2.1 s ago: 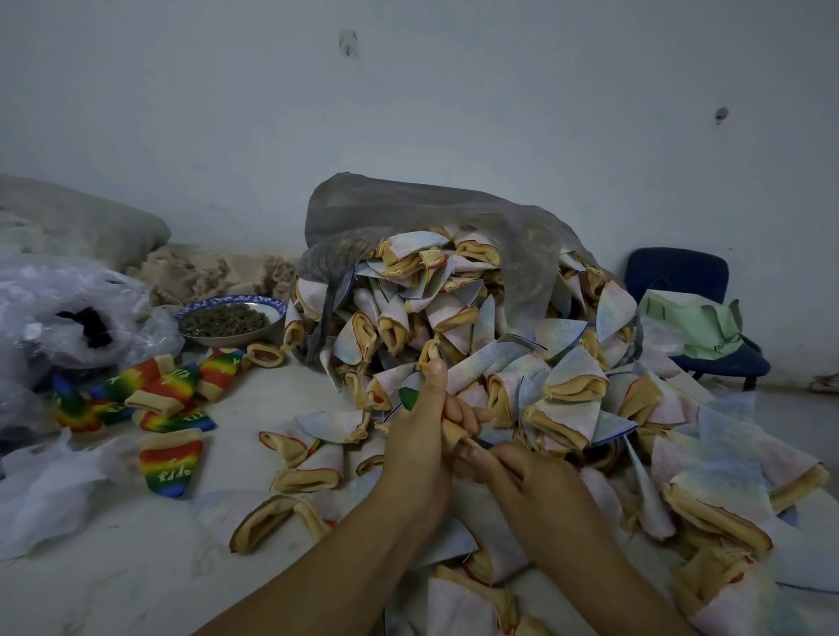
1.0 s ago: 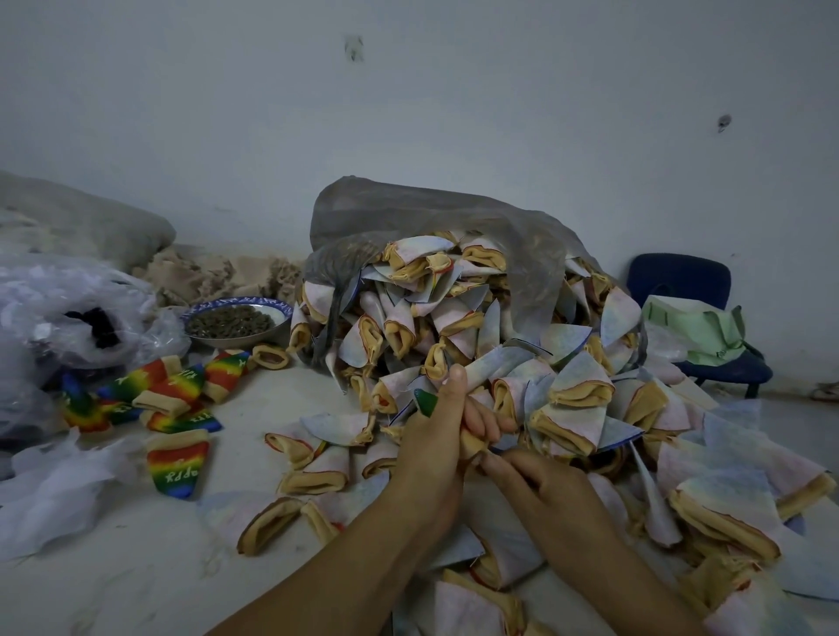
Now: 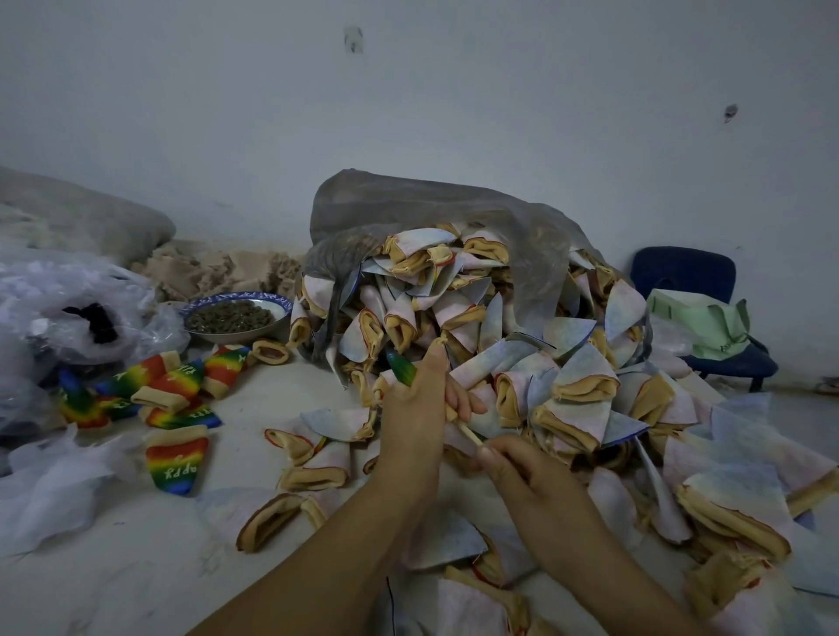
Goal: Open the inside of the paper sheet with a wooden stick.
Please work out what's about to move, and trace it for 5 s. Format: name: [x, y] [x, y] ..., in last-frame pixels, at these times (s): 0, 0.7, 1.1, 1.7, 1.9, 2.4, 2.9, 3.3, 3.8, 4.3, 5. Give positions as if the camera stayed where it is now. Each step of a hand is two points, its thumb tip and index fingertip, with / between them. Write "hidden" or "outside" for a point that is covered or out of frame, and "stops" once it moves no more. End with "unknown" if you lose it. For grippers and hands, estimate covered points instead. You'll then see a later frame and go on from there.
wooden stick: [472, 437] [503, 419] [501, 423] [491, 428] [494, 424] [516, 420] [512, 425] [495, 421] [474, 424] [493, 418] [507, 411]
rainbow triangular sheet with tan rim: [414, 379] [462, 363] [461, 372] [461, 370] [460, 367] [473, 365] [463, 382] [434, 372] [433, 371] [437, 371] [456, 351]
left hand: [437, 345]/[459, 408] [452, 357]/[466, 362] [465, 357]/[466, 378] [474, 363]/[486, 392] [489, 368]/[491, 407] [461, 352]/[465, 352] [465, 359]/[460, 381] [414, 338]/[445, 351] [408, 344]/[446, 355] [407, 338]/[444, 359] [462, 356]/[462, 367]
right hand: [477, 450]/[472, 475] [509, 441]/[502, 465] [510, 442]/[494, 460] [500, 436]/[484, 481] [503, 434]/[486, 478] [525, 438]/[509, 455] [523, 442]/[511, 447] [516, 452]/[503, 450] [490, 444]/[472, 482] [522, 447]/[505, 467] [514, 430]/[505, 462]

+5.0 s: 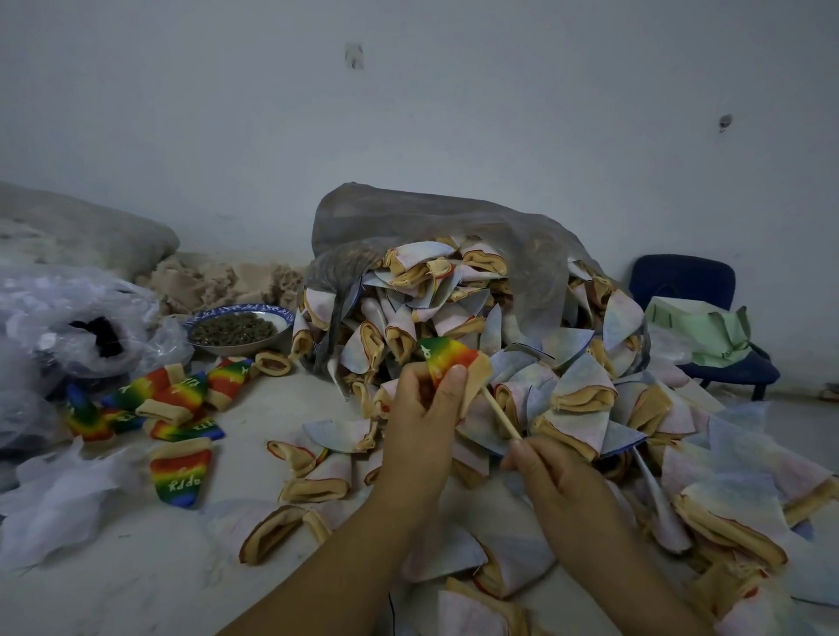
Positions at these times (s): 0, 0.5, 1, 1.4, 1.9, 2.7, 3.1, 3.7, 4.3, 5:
wooden stick: [506, 422] [523, 434] [520, 428] [516, 431] [520, 437] [491, 450] [490, 454] [522, 431] [507, 440] [492, 443]
rainbow triangular sheet with tan rim: [455, 363] [468, 381] [465, 377] [470, 382] [471, 402] [453, 425] [452, 416] [485, 385] [466, 393] [448, 400]
left hand: [460, 368]/[461, 379] [485, 375]/[493, 382] [472, 377]/[483, 381] [490, 388]/[505, 394] [449, 354]/[473, 357] [437, 364]/[456, 407] [451, 361]/[474, 421] [467, 369]/[481, 359] [435, 356]/[464, 359] [446, 357]/[474, 365]
right hand: [513, 441]/[504, 473] [534, 449]/[516, 454] [525, 445]/[515, 458] [518, 440]/[500, 457] [524, 448]/[511, 455] [502, 464]/[497, 488] [485, 460]/[485, 495] [524, 443]/[513, 456] [523, 455]/[508, 464] [504, 457]/[482, 494]

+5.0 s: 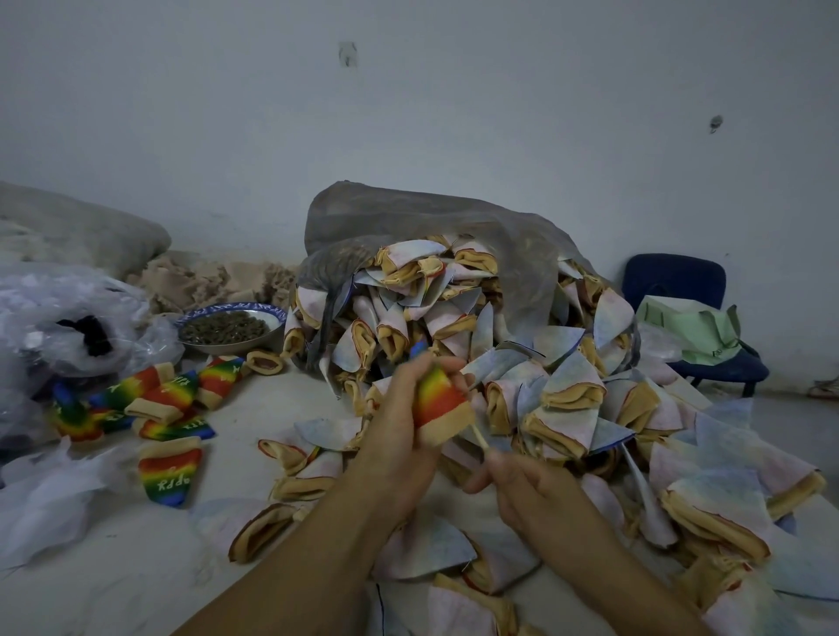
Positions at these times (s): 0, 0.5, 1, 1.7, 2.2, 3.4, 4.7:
wooden stick: [481, 439] [483, 442] [469, 448] [505, 435] [504, 442] [501, 437] [505, 431]
rainbow triangular sheet with tan rim: [438, 397] [445, 391] [442, 393] [449, 399] [459, 409] [468, 393] [462, 385]
left hand: [435, 354]/[463, 362] [415, 357]/[436, 377] [417, 362]/[428, 380] [421, 372]/[433, 401] [450, 379]/[463, 383] [459, 382]/[473, 395] [462, 382]/[475, 387]
right hand: [492, 453]/[471, 490] [487, 453]/[478, 489] [466, 462]/[464, 473] [516, 449]/[517, 467] [505, 448]/[504, 466] [502, 441]/[495, 478] [509, 441]/[499, 469]

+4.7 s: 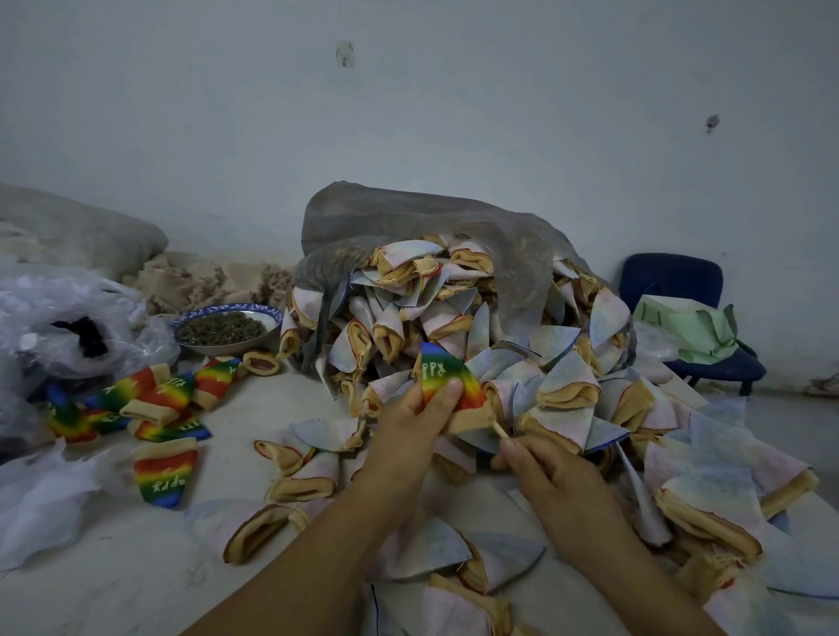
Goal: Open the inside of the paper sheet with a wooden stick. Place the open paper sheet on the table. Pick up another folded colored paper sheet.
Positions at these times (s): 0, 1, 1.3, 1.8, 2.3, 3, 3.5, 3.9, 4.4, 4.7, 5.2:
wooden stick: [501, 431] [508, 407] [515, 401] [527, 392] [539, 396] [546, 390] [547, 424] [549, 423] [538, 439] [556, 414] [477, 427]
rainbow triangular sheet with tan rim: [456, 386] [294, 355] [246, 404] stops
rainbow triangular sheet with tan rim: hidden [471, 421] [471, 421] [470, 371] [508, 405] [504, 425] [490, 431] [499, 418] [479, 412] [445, 388] [401, 381]
left hand: [458, 382]/[470, 388] [288, 347]/[354, 347] [443, 391]/[455, 376] [421, 358]/[461, 371] [472, 416]/[497, 389] [483, 413]/[496, 410] [488, 412]/[489, 420] [519, 414]/[515, 377] [510, 419]/[516, 404] [471, 373]/[483, 376] [389, 340]/[428, 366]
right hand: [504, 441]/[494, 469] [525, 433]/[519, 461] [536, 434]/[524, 459] [534, 427]/[522, 446] [505, 436]/[509, 407] [521, 422]/[518, 429] [522, 417]/[501, 425] [525, 418]/[498, 425] [520, 419]/[488, 405] [538, 407]/[487, 414] [501, 451]/[499, 483]

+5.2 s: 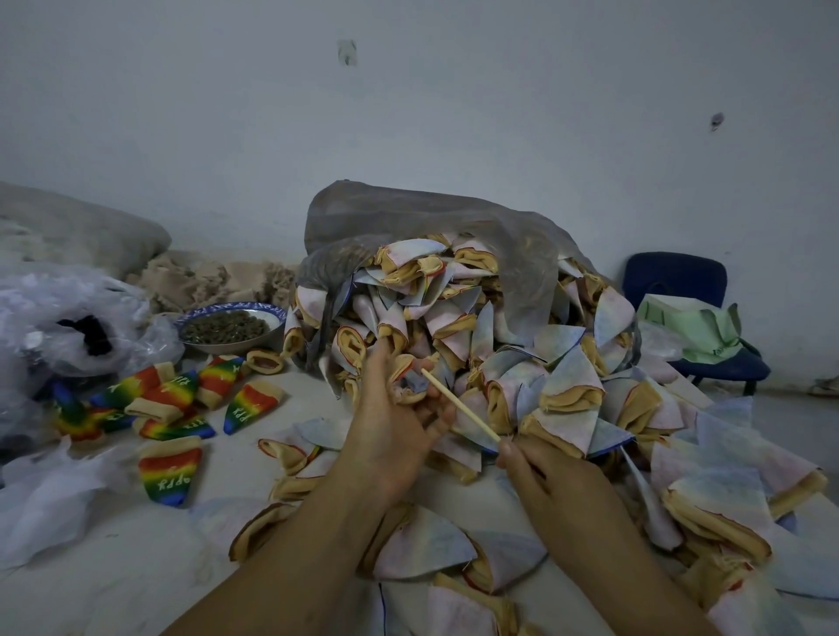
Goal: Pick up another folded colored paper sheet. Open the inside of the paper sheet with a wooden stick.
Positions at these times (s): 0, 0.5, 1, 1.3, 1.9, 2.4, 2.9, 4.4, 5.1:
wooden stick: [482, 426] [472, 434] [468, 453] [460, 446] [458, 440] [502, 402] [479, 427] [494, 416] [496, 416]
rainbow triangular sheet with tan rim: [406, 380] [394, 382] [409, 396] [428, 403] [420, 385] [467, 340] [419, 384] [430, 406] [429, 405]
left hand: [394, 339]/[433, 365] [410, 357]/[414, 361] [425, 366]/[415, 389] [431, 372]/[435, 393] [442, 377]/[452, 394] [497, 396]/[511, 413] [396, 344]/[437, 351] [433, 373]/[459, 382] [429, 372]/[456, 384]
right hand: [506, 450]/[504, 482] [503, 458]/[501, 483] [480, 459]/[474, 475] [475, 456]/[467, 473] [470, 450]/[461, 494] [517, 425]/[502, 452] [495, 445]/[488, 460] [514, 424]/[519, 435] [512, 422]/[520, 435]

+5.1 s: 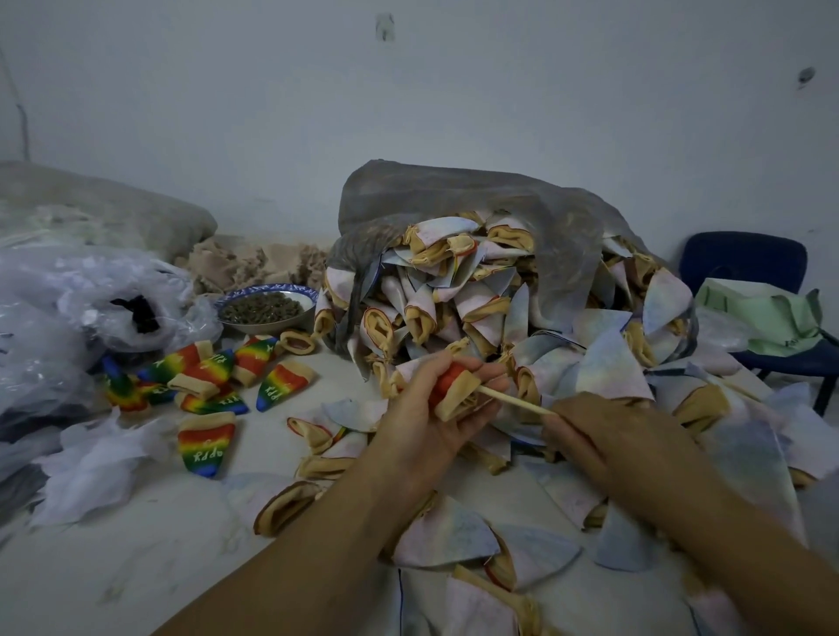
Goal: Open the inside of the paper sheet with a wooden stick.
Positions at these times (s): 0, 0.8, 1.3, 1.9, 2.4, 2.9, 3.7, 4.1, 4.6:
wooden stick: [527, 405] [515, 400] [506, 409] [530, 402] [508, 425] [503, 412] [493, 418] [482, 423] [510, 412]
rainbow triangular sheet with tan rim: [454, 391] [436, 380] [425, 377] [414, 379] [427, 387] [429, 382] [446, 390] [433, 380] [454, 375]
left hand: [455, 357]/[483, 370] [437, 346]/[463, 356] [422, 343]/[448, 351] [408, 336]/[432, 354] [434, 348]/[446, 362] [430, 345]/[444, 363] [451, 355]/[473, 381] [464, 353]/[460, 397] [475, 354]/[484, 355]
right hand: [544, 413]/[553, 427] [533, 407]/[535, 416] [527, 415]/[529, 419] [547, 415]/[548, 413] [521, 441]/[526, 437] [517, 425]/[516, 424] [503, 424]/[498, 431] [485, 433]/[487, 461] [521, 423]/[521, 444]

